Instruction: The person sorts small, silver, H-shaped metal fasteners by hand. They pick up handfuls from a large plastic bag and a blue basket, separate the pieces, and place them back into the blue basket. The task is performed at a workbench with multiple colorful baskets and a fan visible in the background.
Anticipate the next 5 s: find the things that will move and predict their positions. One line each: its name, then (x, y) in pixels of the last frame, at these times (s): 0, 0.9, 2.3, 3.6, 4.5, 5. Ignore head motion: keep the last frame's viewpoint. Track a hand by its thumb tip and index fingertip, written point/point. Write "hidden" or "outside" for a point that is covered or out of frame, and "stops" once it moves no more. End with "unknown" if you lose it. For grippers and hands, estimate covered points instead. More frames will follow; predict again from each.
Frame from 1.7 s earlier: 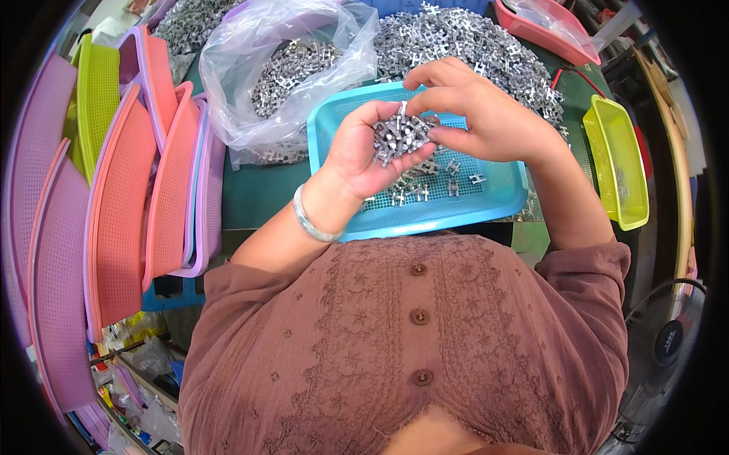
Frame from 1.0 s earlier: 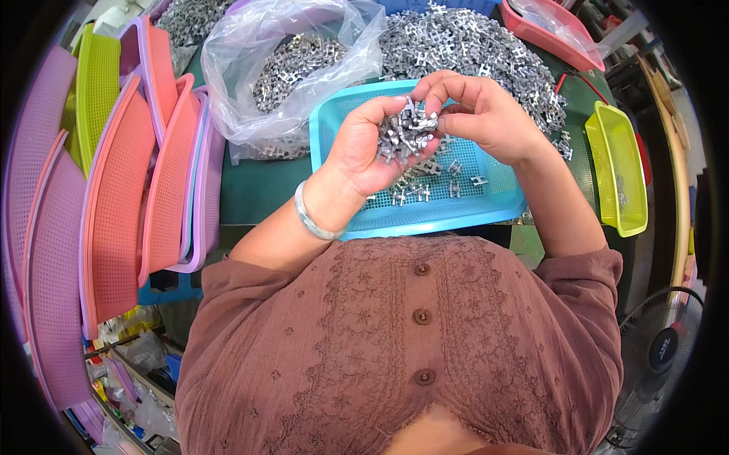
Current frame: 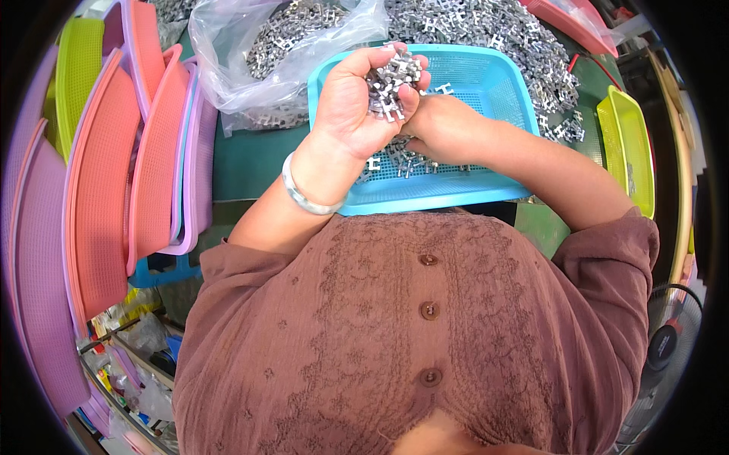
left hand: (385, 52)/(401, 48) (393, 58)/(412, 58) (388, 58)/(409, 56) (387, 55)/(407, 54) (383, 55)/(404, 54) (389, 58)/(413, 58)
right hand: (417, 146)/(411, 139) (470, 113)/(476, 110) (456, 99)/(444, 96) (411, 122)/(413, 105) (460, 85)/(456, 78) (426, 86)/(424, 80)

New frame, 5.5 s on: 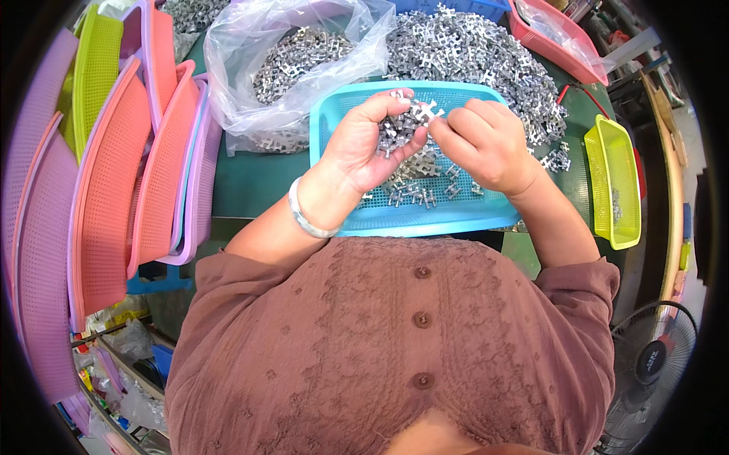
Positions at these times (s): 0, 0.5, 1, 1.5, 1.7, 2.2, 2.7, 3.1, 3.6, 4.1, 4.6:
handful of silver fasteners: (399, 129) (402, 128) (399, 123) (402, 127) (402, 127) (401, 132) (404, 137) (405, 137) (404, 134) (408, 148) (407, 147)
silver H-shaped fastener: hidden hidden hidden hidden hidden hidden hidden hidden hidden (425, 121) (435, 107)
left hand: (402, 99)/(409, 95) (406, 101)/(412, 95) (393, 93)/(409, 92) (398, 97)/(419, 99) (396, 96)/(418, 101) (393, 96)/(422, 103) (396, 100)/(431, 114) (399, 101)/(434, 112) (399, 102)/(430, 110) (410, 109)/(437, 128) (407, 105)/(439, 126)
right hand: (448, 140)/(442, 128) (453, 148)/(445, 133) (467, 136)/(461, 125) (442, 111)/(435, 104) (449, 101)/(444, 109) (448, 111)/(441, 107) (424, 105)/(421, 110) (434, 99)/(432, 104) (461, 100)/(453, 97) (438, 118)/(431, 114) (434, 95)/(440, 115)

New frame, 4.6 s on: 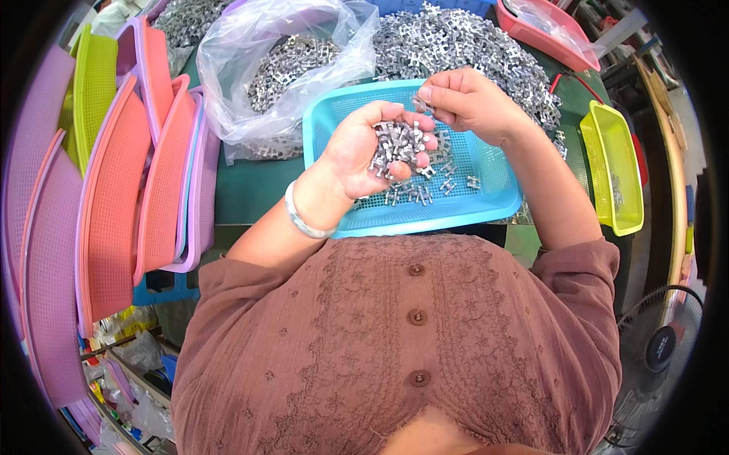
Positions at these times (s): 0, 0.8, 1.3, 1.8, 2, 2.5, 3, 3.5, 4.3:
silver H-shaped fastener: (423, 105) (426, 119) hidden hidden hidden hidden hidden hidden hidden
silver H-shaped fastener: hidden hidden hidden hidden hidden (421, 129) (424, 114) stops
left hand: (396, 105)/(428, 123) (408, 116)/(430, 126) (393, 102)/(422, 114) (395, 104)/(422, 116) (396, 105)/(425, 120) (391, 103)/(421, 115) (413, 117)/(414, 122) stops
right hand: (421, 93)/(429, 112) (431, 107)/(425, 117) (431, 118)/(425, 116) (428, 109)/(421, 115) (432, 100)/(426, 111) (433, 131)/(425, 122) (442, 125)/(436, 109) (438, 128)/(432, 108) (438, 112)/(428, 115)

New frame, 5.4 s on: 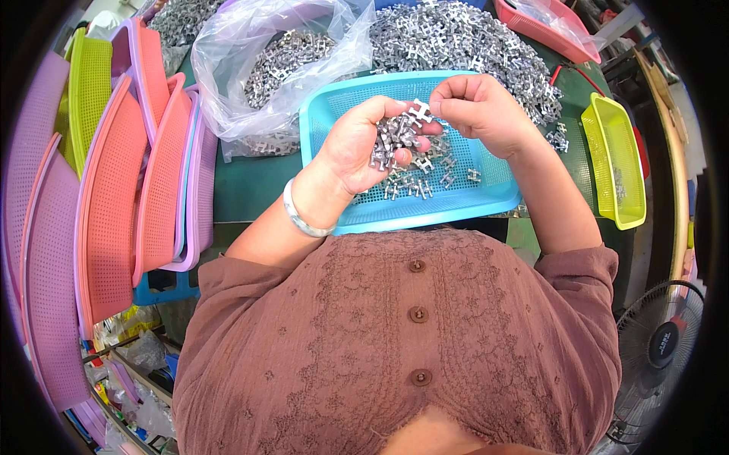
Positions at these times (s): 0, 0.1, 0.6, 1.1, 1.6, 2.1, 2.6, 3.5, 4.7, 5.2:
silver H-shaped fastener: (420, 111) (423, 109) (447, 88) hidden hidden hidden hidden hidden hidden hidden
silver H-shaped fastener: hidden hidden hidden hidden (412, 125) (425, 113) hidden hidden hidden hidden
right hand: (436, 109)/(434, 113) (439, 107)/(436, 111) (460, 83)/(456, 87) (426, 126)/(409, 112) (426, 134)/(413, 123) (435, 106)/(437, 111) (438, 106)/(432, 98) (448, 115)/(440, 108) (464, 130)/(456, 113) (451, 131)/(437, 117)

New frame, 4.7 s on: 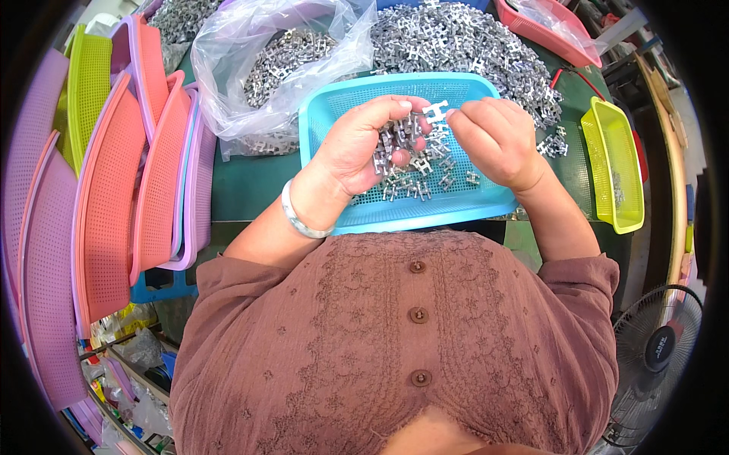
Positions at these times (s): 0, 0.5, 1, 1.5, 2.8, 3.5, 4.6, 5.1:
handful of silver fasteners: (398, 139) (398, 139) (402, 140) (396, 140) (365, 127) (355, 135) (367, 143) (364, 139)
silver H-shaped fastener: hidden (420, 125) (422, 128) (428, 126) (392, 111) hidden hidden hidden
left hand: (404, 104)/(422, 106) (405, 108)/(422, 106) (412, 110)/(424, 102) (400, 104)/(417, 98) (375, 98)/(390, 91) (362, 100)/(384, 95) (375, 109)/(399, 117) (366, 96)/(392, 106)
right hand: (464, 133)/(456, 116) (450, 133)/(437, 119) (455, 142)/(446, 133) (467, 146)/(455, 131) (421, 153)/(417, 145) (409, 121)/(407, 118) (406, 106)/(412, 124) (409, 101)/(414, 113)

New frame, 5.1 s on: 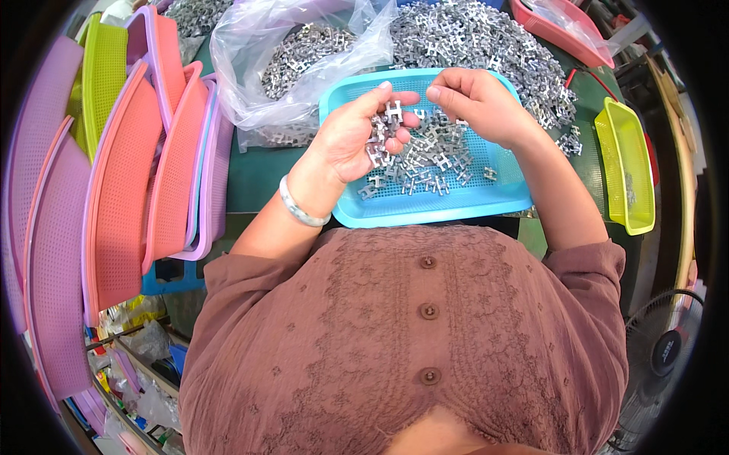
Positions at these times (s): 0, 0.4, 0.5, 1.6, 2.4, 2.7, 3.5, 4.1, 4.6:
handful of silver fasteners: (384, 132) (387, 137) (386, 137) (392, 126) (384, 137) (381, 136) (382, 140) (353, 126) (355, 145)
left hand: (386, 90)/(411, 100) (394, 106)/(422, 111) (394, 106)/(422, 110) (413, 113)/(413, 105) (390, 98)/(422, 103) (389, 96)/(419, 103) (401, 106)/(413, 104) (348, 103)/(362, 82) (359, 104)/(369, 92)
right hand: (430, 95)/(434, 107) (419, 117)/(415, 120) (421, 114)/(419, 118) (438, 100)/(434, 101) (432, 119)/(425, 105) (428, 115)/(423, 108) (467, 132)/(455, 119) (432, 123)/(425, 115) (408, 145)/(403, 138)

